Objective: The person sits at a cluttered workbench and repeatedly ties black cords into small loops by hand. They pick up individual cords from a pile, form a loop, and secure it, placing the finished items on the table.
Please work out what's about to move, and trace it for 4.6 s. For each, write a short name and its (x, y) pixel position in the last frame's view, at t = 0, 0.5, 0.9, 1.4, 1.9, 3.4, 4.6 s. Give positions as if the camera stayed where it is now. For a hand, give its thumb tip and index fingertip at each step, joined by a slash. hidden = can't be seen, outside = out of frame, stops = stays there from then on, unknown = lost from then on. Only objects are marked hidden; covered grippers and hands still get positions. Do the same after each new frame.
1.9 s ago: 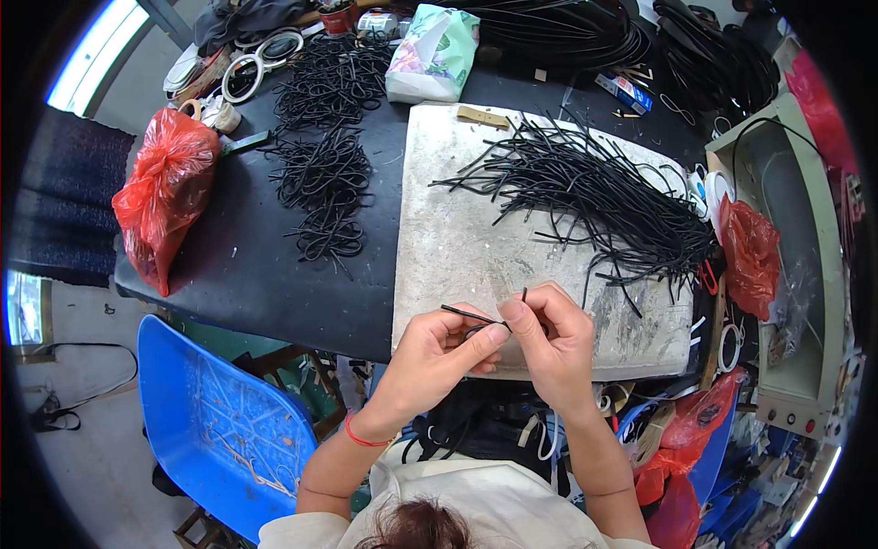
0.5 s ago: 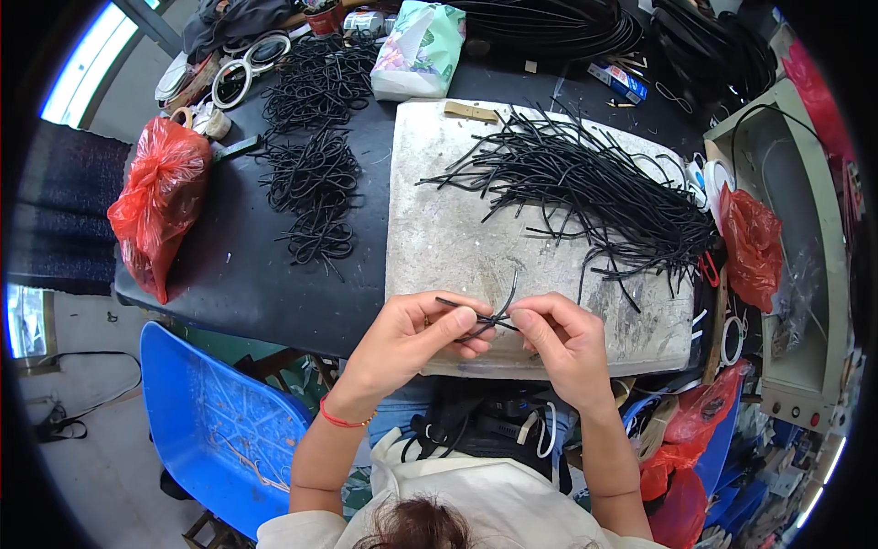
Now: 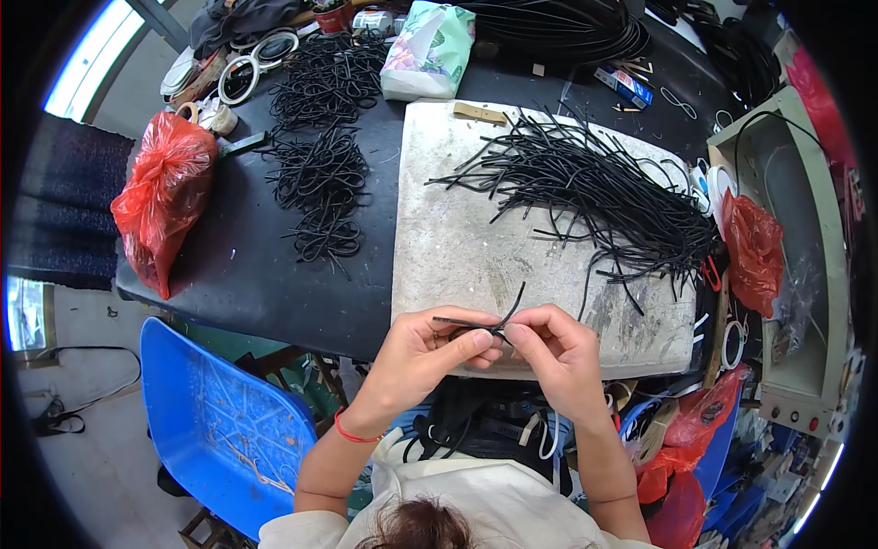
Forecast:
black cord: hidden hidden hidden hidden hidden (465, 271) (497, 321)
left hand: (483, 336)/(493, 318) (475, 337)/(490, 319) (481, 330)/(488, 318) (440, 295)/(479, 309) (444, 289)/(480, 303) (461, 286)/(473, 281) (481, 322)/(484, 308)
right hand: (519, 328)/(511, 326) (517, 331)/(510, 323) (511, 319)/(508, 331) (546, 284)/(502, 308) (540, 287)/(497, 306) (502, 301)/(495, 276) (527, 317)/(514, 299)

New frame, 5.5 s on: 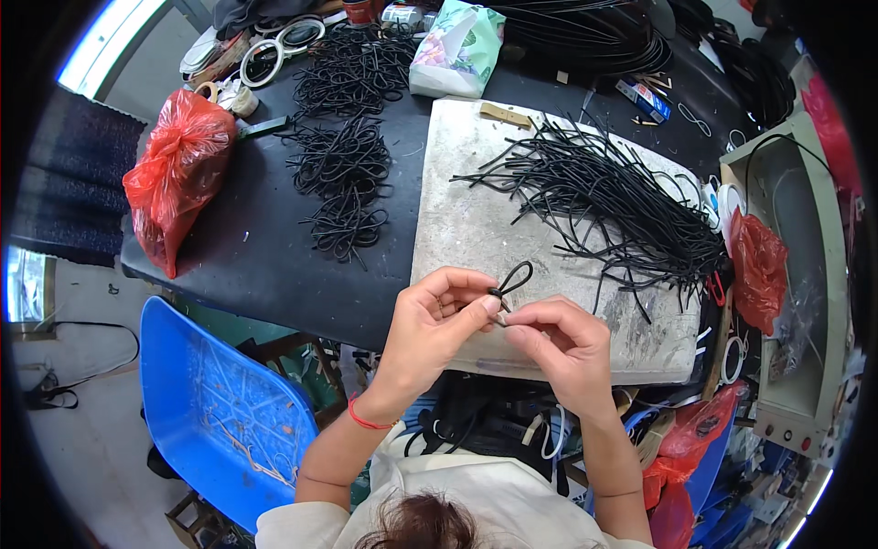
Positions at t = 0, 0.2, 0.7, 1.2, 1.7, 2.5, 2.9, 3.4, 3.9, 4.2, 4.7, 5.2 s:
black cord: (499, 292) (501, 295) (510, 325) (515, 319) (519, 321) (506, 302) (504, 306) (526, 336) (498, 284) (521, 319) (526, 328) (505, 319)
left hand: (491, 301)/(492, 287) (493, 306)/(487, 284) (501, 337)/(491, 284) (513, 335)/(515, 337) (505, 348)/(512, 337) (496, 310)/(497, 309) (498, 292)/(516, 297) (522, 337)/(531, 342) (484, 288)/(496, 279) (514, 329)/(523, 315) (517, 341)/(518, 332) (507, 326)/(505, 316)
right hand: (514, 328)/(512, 317) (506, 321)/(518, 317) (516, 298)/(514, 287) (523, 295)/(522, 319) (532, 284)/(528, 311) (517, 326)/(509, 308) (556, 294)/(547, 281) (538, 295)/(520, 311) (557, 305)/(531, 304) (535, 303)/(528, 300) (532, 296)/(533, 305) (515, 310)/(523, 316)

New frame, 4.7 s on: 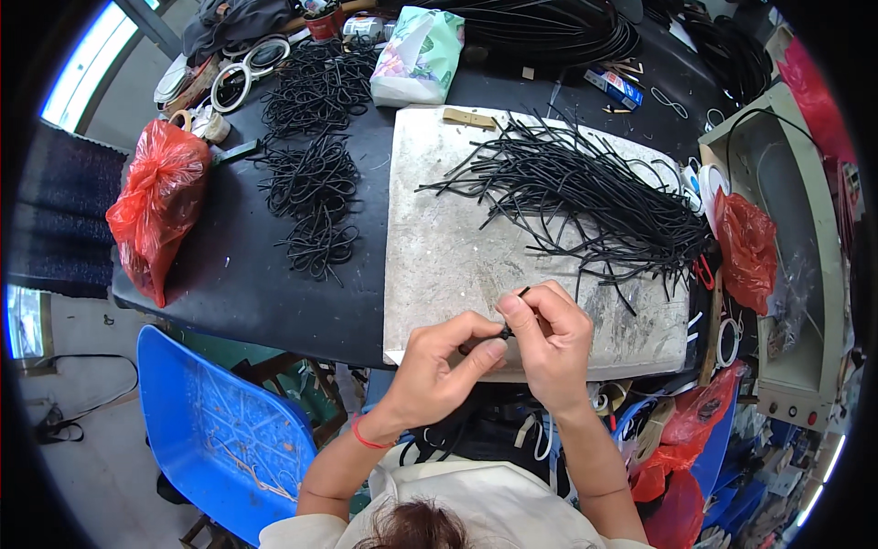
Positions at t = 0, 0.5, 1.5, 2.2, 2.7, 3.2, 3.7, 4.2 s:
black cord: (503, 332) (483, 324) hidden hidden hidden hidden hidden hidden
black cord: hidden hidden (542, 241) (464, 276) (461, 285) (468, 295) (488, 319) (481, 308)
left hand: (496, 346)/(497, 336) (485, 331)/(483, 322) (386, 272)/(378, 232) (459, 288)/(478, 284) (455, 287)/(468, 291) (463, 305)/(474, 298) (475, 328)/(491, 288) (469, 312)/(476, 288)
right hand: (507, 299)/(510, 308) (490, 315)/(500, 320) (547, 259)/(550, 241) (498, 310)/(491, 280) (511, 317)/(506, 297) (527, 324)/(516, 312) (505, 327)/(495, 316) (485, 349)/(481, 326)

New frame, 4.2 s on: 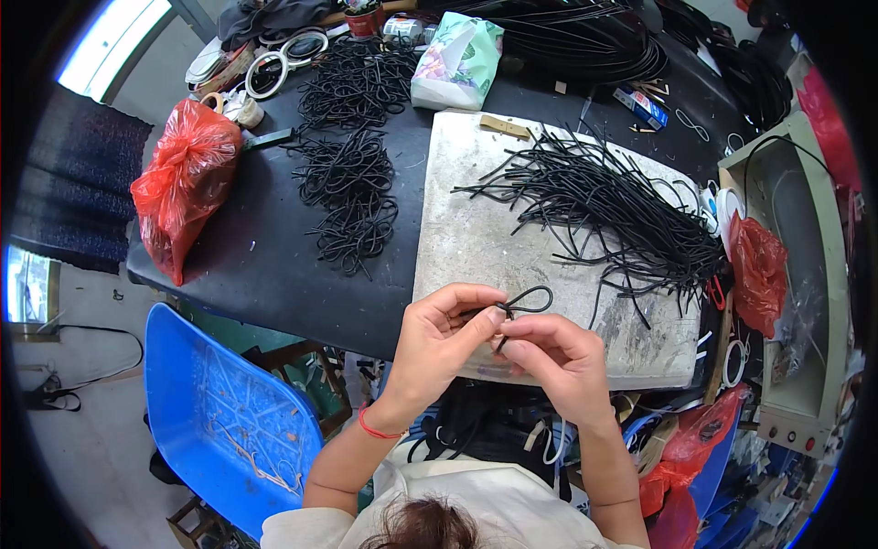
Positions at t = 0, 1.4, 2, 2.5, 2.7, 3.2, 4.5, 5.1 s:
black cord: (508, 309) (519, 343) (510, 345) (518, 350) (520, 350) (530, 336) (514, 328) (512, 327)
left hand: (496, 312)/(504, 290) (508, 352)/(509, 335) (508, 354)/(505, 339) (508, 357)/(501, 353) (510, 354)/(514, 354) (522, 350)/(524, 341) (502, 329)/(503, 335) (516, 323)/(531, 326)
right hand: (508, 349)/(507, 327) (523, 308)/(523, 311) (517, 326)/(517, 340) (518, 323)/(531, 352) (523, 319)/(533, 349) (536, 303)/(548, 336) (526, 338)/(522, 331) (533, 304)/(518, 301)

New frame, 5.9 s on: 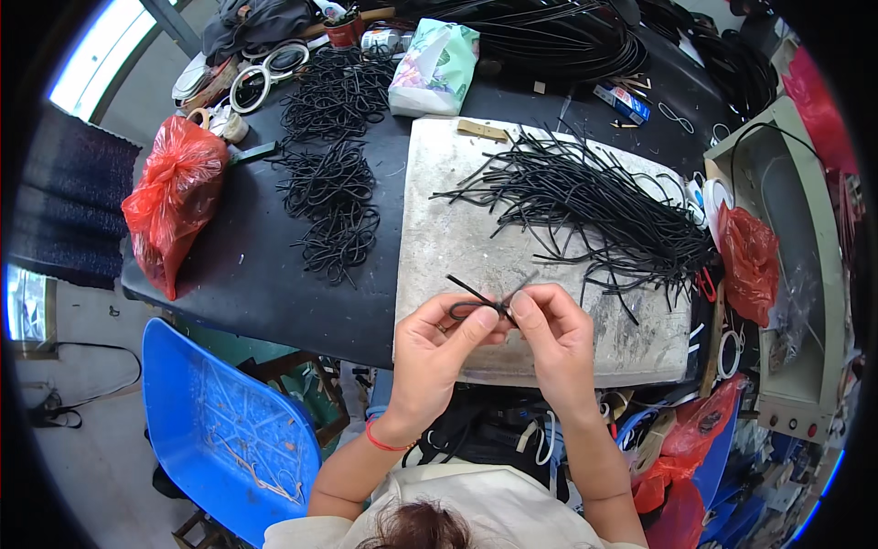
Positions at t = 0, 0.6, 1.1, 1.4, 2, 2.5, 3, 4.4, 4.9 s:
black cord: (501, 307) (516, 327) (510, 318) (502, 314) hidden hidden hidden hidden hidden
black cord: hidden hidden hidden hidden (526, 293) (521, 288) (482, 278) (494, 302) (490, 305)
left hand: (488, 314)/(493, 299) (504, 339)/(513, 329) (497, 324)/(503, 320) (463, 299)/(490, 315) (492, 300)/(506, 264) (483, 324)/(492, 323) (472, 294)/(486, 292) (483, 314)/(495, 301) (477, 311)/(483, 296)
right hand: (522, 301)/(512, 301) (528, 298)/(529, 302) (519, 308)/(523, 318) (555, 290)/(512, 308) (539, 299)/(540, 282) (566, 271)/(577, 247) (503, 311)/(493, 282) (511, 326)/(505, 312) (503, 334)/(498, 324)

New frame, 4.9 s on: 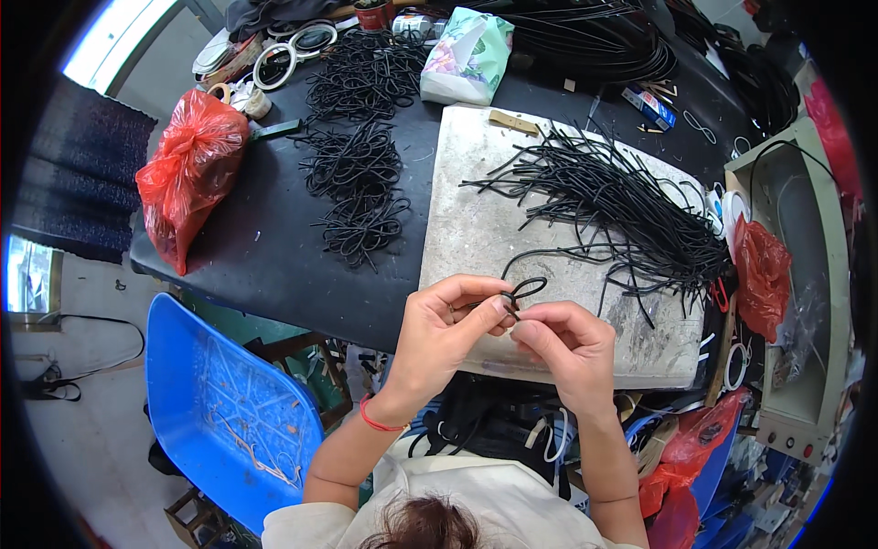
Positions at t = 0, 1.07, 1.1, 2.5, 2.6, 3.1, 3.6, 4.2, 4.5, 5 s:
black cord: (513, 298) (526, 317) (524, 319) (517, 315) (518, 312) (526, 305) (529, 328) (511, 302) (531, 326) (540, 369)
left hand: (500, 303)/(506, 288) (514, 331)/(515, 315) (515, 332)/(515, 321) (510, 321)/(509, 323) (513, 320)/(511, 314) (516, 312)/(525, 302) (526, 325)/(534, 323) (507, 307)/(515, 300) (521, 331)/(527, 320) (535, 373)/(537, 369)
right hand: (525, 327)/(520, 318) (537, 288)/(534, 286) (536, 289)/(533, 287) (532, 333)/(521, 313) (530, 333)/(521, 311) (534, 329)/(527, 318) (538, 311)/(538, 296) (557, 311)/(551, 316) (543, 315)/(538, 318) (559, 364)/(562, 357)

